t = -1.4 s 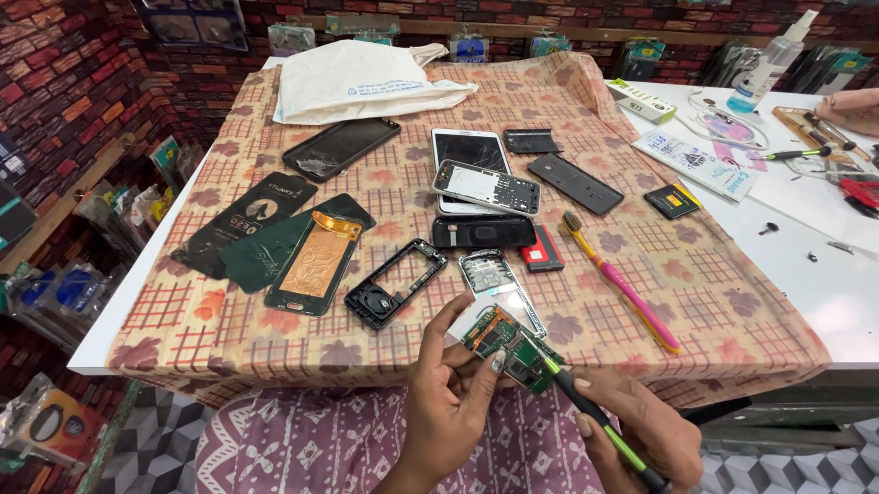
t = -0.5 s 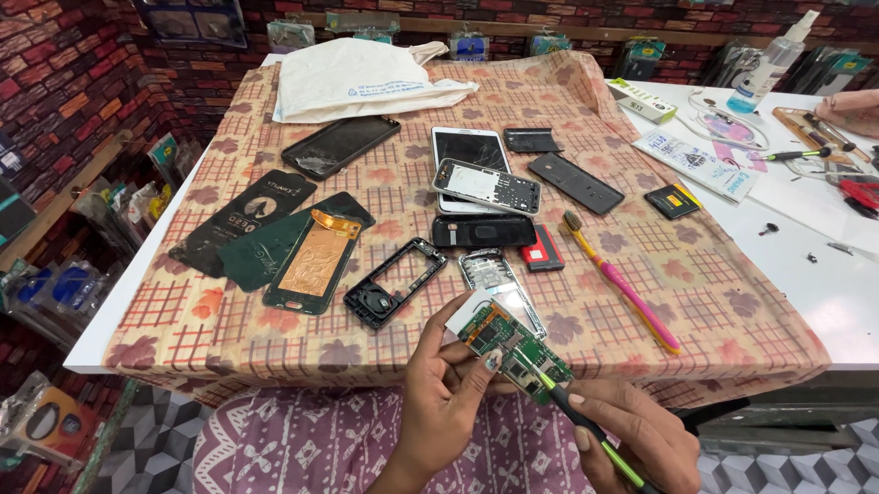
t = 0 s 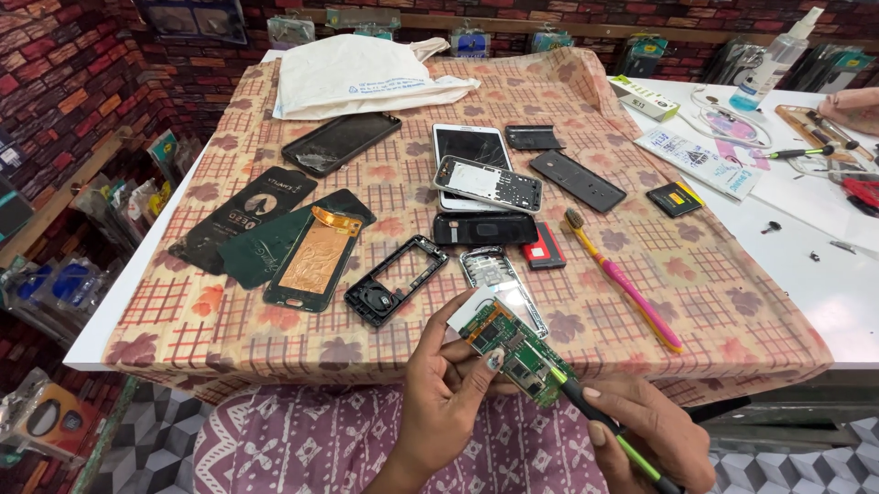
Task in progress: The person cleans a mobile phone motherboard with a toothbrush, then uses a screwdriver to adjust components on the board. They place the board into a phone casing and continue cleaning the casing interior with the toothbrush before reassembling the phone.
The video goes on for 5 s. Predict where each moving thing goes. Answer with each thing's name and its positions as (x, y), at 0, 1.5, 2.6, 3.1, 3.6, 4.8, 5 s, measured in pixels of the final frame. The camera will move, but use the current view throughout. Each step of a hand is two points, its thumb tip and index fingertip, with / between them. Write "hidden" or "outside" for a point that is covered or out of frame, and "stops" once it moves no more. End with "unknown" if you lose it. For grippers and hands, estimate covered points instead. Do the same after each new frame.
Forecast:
green phone motherboard: (510, 347) (515, 346) (520, 349) (521, 350) (525, 350) (525, 359) (526, 359)
black and green screwdriver: (596, 413) (566, 408) (547, 420) (553, 417) (552, 417) (574, 403) (575, 403)
left hand: (497, 351)/(478, 291) (503, 358)/(485, 294) (508, 365)/(484, 293) (510, 368)/(489, 297) (514, 373)/(498, 298) (517, 368)/(504, 320) (517, 370)/(505, 322)
right hand: (587, 410)/(592, 384) (552, 421)/(573, 397) (540, 436)/(556, 411) (541, 428)/(558, 402) (539, 431)/(559, 403) (560, 406)/(583, 388) (560, 406)/(585, 388)

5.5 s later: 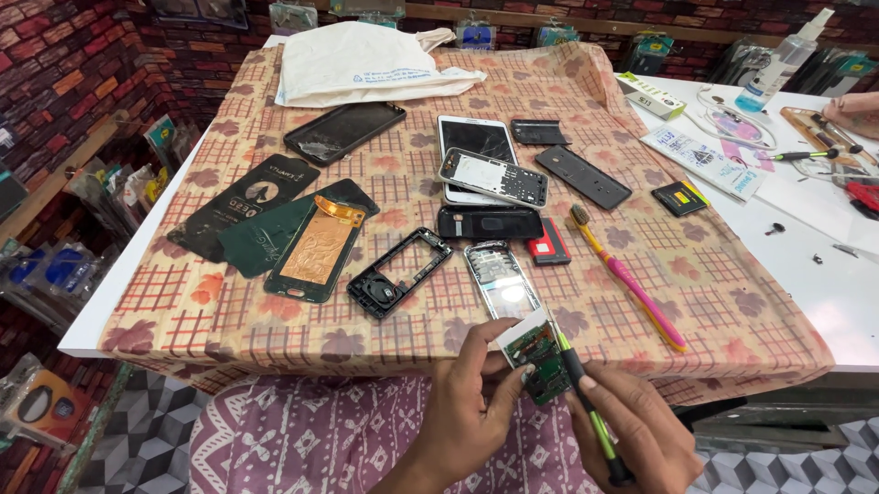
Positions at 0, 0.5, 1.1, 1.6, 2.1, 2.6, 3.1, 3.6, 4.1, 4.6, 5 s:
green phone motherboard: (537, 358) (536, 358) (565, 399) (563, 398) (570, 411) (566, 395) (571, 396) (571, 402) (552, 384) (554, 388) (557, 394)
black and green screwdriver: (584, 391) (591, 394) (643, 375) (641, 373) (638, 356) (639, 383) (645, 386) (648, 362) (663, 390) (657, 365) (649, 363)
left hand: (525, 370)/(518, 321) (523, 369)/(515, 322) (551, 414)/(558, 366) (547, 413)/(557, 361) (554, 417)/(562, 368) (552, 402)/(554, 353) (553, 407)/(558, 351) (554, 414)/(562, 360) (534, 389)/(537, 333) (536, 390)/(538, 340) (543, 393)/(543, 342)
right hand: (566, 391)/(592, 375) (575, 393)/(600, 373) (603, 378)/(626, 366) (602, 374)/(622, 369) (608, 378)/(626, 359) (596, 377)/(616, 379) (609, 378)/(624, 380) (600, 374)/(629, 361) (689, 392)/(654, 365) (679, 364)/(639, 347) (673, 361)/(635, 347)

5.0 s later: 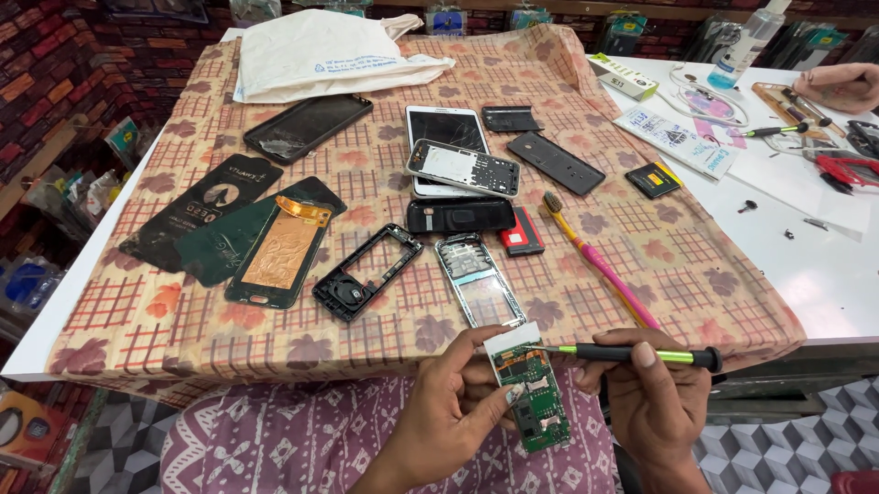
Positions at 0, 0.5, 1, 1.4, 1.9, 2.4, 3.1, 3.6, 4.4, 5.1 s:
green phone motherboard: (529, 388) (533, 410) (474, 381) (484, 389) (489, 395) (492, 401) (497, 404) (497, 406) (496, 411) (495, 401)
black and green screwdriver: (618, 353) (621, 378) (558, 291) (567, 261) stops
left hand: (514, 389)/(513, 335) (510, 414)/(512, 334) (454, 380)/(442, 333) (467, 387)/(460, 331) (474, 394)/(479, 330) (482, 404)/(496, 331) (482, 404)/(495, 331) (483, 405)/(495, 330) (480, 411)/(499, 336) (476, 402)/(488, 327)
right hand: (644, 347)/(607, 335) (593, 369)/(587, 352) (568, 326)/(541, 252) (571, 280)/(540, 242) (517, 368)/(515, 346) (526, 376)/(519, 359) (521, 376)/(531, 352) (540, 375)/(528, 357) (542, 387)/(532, 377) (533, 373)/(528, 360)

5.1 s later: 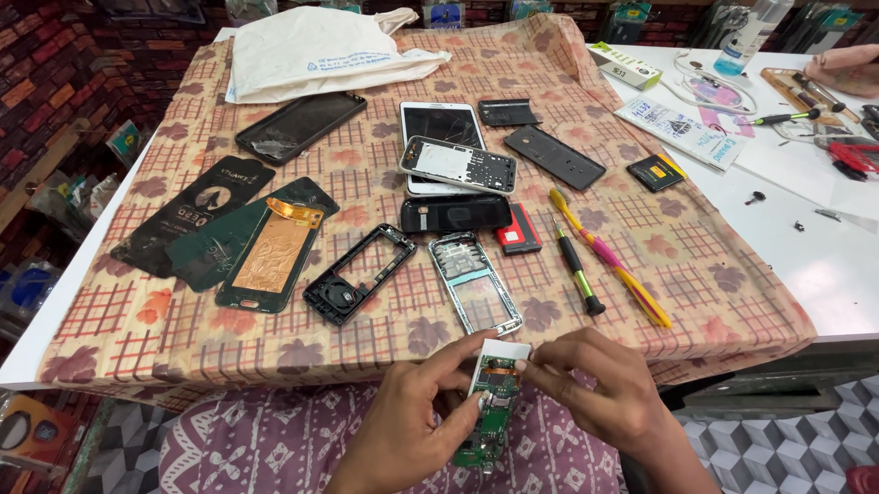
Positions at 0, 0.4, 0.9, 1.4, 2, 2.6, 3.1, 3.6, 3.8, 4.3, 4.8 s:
green phone motherboard: (492, 405) (492, 406) (492, 405) (496, 383) (474, 343) (379, 319) (396, 286) (401, 276) (409, 287) (401, 288) (401, 288)
pink and yellow toothbrush: (607, 255) (607, 255) (607, 255) (607, 255) (607, 255) (596, 252) (613, 240) (527, 291) (550, 266) (532, 318) (514, 291)
left hand: (473, 406)/(485, 328) (472, 407)/(487, 330) (474, 410)/(494, 330) (475, 385)/(471, 321) (466, 361)/(460, 335) (357, 322)/(321, 278) (378, 275)/(361, 246) (385, 270)/(377, 245) (384, 265)/(366, 243) (490, 353)/(465, 326) (494, 355)/(471, 323)
right hand: (531, 376)/(525, 363) (519, 399)/(531, 355) (520, 402)/(526, 372) (519, 394)/(530, 327) (492, 426)/(474, 385) (618, 281)/(621, 263) (619, 258)/(623, 236) (543, 319)/(532, 280) (562, 296)/(553, 255) (548, 341)/(544, 309) (526, 318)/(519, 293)

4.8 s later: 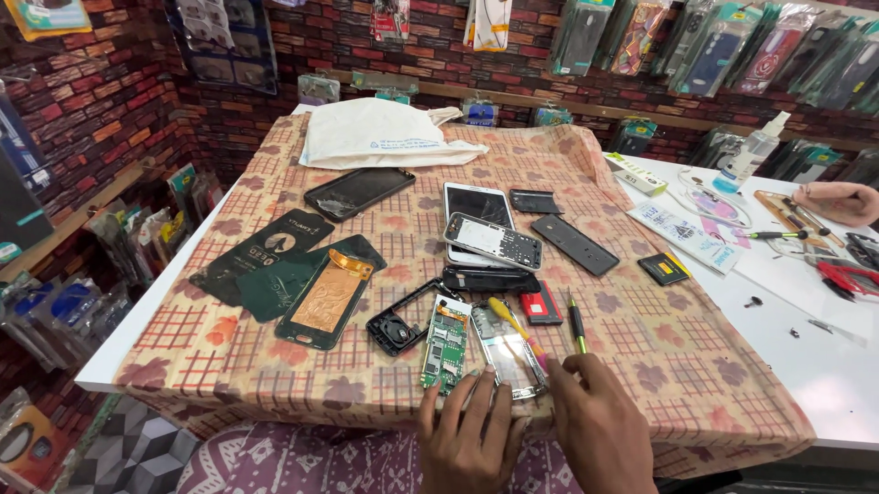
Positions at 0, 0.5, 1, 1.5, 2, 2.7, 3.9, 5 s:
pink and yellow toothbrush: (544, 360) (538, 361) (560, 356) (590, 419) (555, 382) (554, 366) (583, 398) (546, 387)
right hand: (552, 386)/(547, 362) (561, 393)/(544, 359) (580, 390)/(564, 357) (620, 447)/(596, 413) (586, 431)/(558, 384) (571, 403)/(558, 371) (602, 434)/(589, 400) (576, 434)/(551, 391)

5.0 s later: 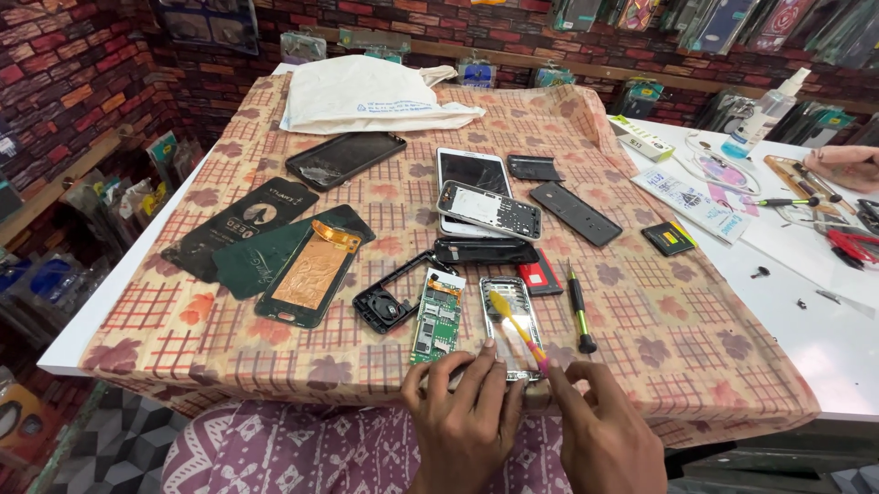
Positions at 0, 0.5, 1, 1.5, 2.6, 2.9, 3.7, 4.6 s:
pink and yellow toothbrush: (543, 361) (560, 399) (584, 398) (613, 399) (583, 401) (567, 385) (562, 384) (568, 398)
left hand: (519, 382)/(498, 367) (521, 385)/(485, 351) (521, 384)/(487, 352) (519, 382)/(494, 359) (510, 398)/(515, 373) (516, 393)/(512, 371) (519, 391)/(507, 369) (524, 392)/(499, 368)
right hand: (572, 408)/(547, 365) (592, 440)/(566, 397) (614, 428)/(592, 390) (645, 430)/(626, 393) (624, 437)/(592, 388) (601, 423)/(577, 381) (596, 428)/(571, 379) (603, 442)/(575, 389)

